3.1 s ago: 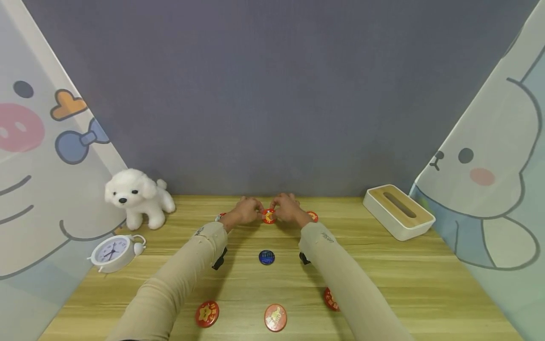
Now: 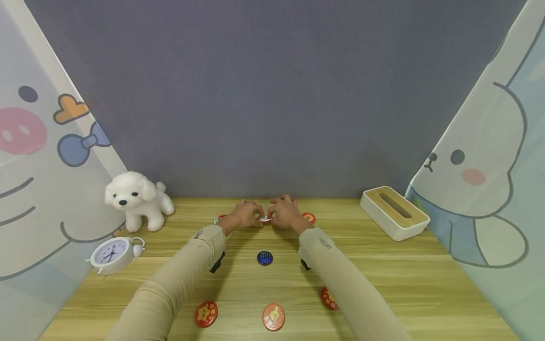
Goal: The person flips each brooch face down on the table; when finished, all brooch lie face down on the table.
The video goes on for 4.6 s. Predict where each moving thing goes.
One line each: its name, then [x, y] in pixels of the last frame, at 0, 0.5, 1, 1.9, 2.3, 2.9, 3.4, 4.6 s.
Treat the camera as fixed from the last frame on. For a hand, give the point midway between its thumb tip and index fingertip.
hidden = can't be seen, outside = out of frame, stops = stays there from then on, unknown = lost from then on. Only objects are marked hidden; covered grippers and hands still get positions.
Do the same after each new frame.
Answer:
left hand: [262, 226] [261, 227] [261, 228] [261, 228] [246, 208] [217, 216] [214, 222] [216, 223]
right hand: [268, 225] [270, 226] [270, 226] [270, 228] [270, 219] [235, 216] [220, 223] [219, 224]

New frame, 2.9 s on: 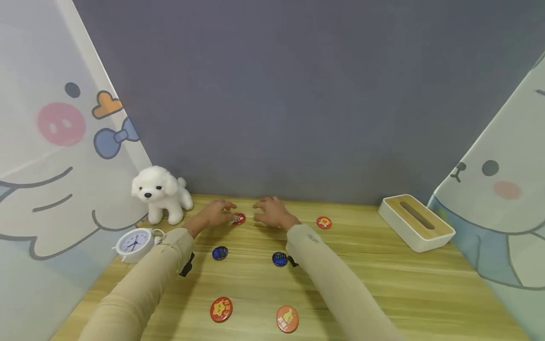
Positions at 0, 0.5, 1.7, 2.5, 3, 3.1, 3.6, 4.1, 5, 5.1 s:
left hand: [234, 214] [231, 219] [232, 221] [230, 225] stops
right hand: [252, 215] [237, 220] stops

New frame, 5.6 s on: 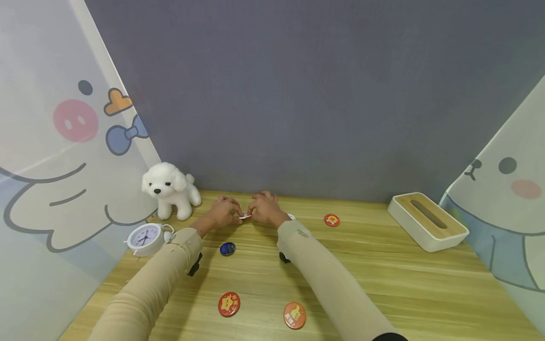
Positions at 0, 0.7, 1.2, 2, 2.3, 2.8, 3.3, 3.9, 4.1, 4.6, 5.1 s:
left hand: [239, 223] [239, 225] [239, 226] [239, 223] [233, 222] [220, 238] [219, 251] stops
right hand: [246, 221] [247, 223] [250, 223] [246, 223] [245, 221] [234, 238] [225, 251] stops

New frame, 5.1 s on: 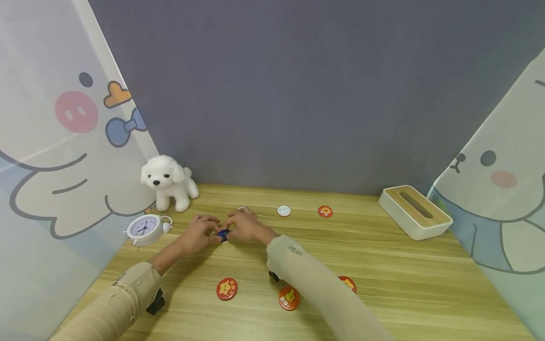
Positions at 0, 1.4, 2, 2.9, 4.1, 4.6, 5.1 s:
left hand: [215, 242] [216, 246] [218, 249] [216, 249] [217, 250] [219, 250] [219, 283]
right hand: [221, 240] [221, 243] [225, 246] [223, 248] [230, 247] [237, 250] [232, 285]

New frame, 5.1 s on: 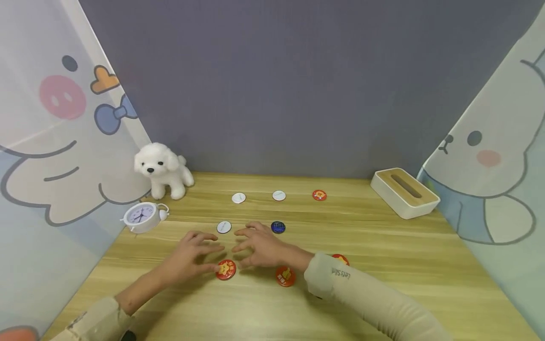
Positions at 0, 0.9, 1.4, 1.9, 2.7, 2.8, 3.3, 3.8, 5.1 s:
left hand: [218, 265] [221, 275] [219, 278] [219, 279] [217, 280] [217, 279] [218, 278] [216, 278] [217, 285]
right hand: [231, 266] [223, 276] [223, 277] [223, 277] [224, 277] [224, 276] [226, 272] [226, 271] [229, 277]

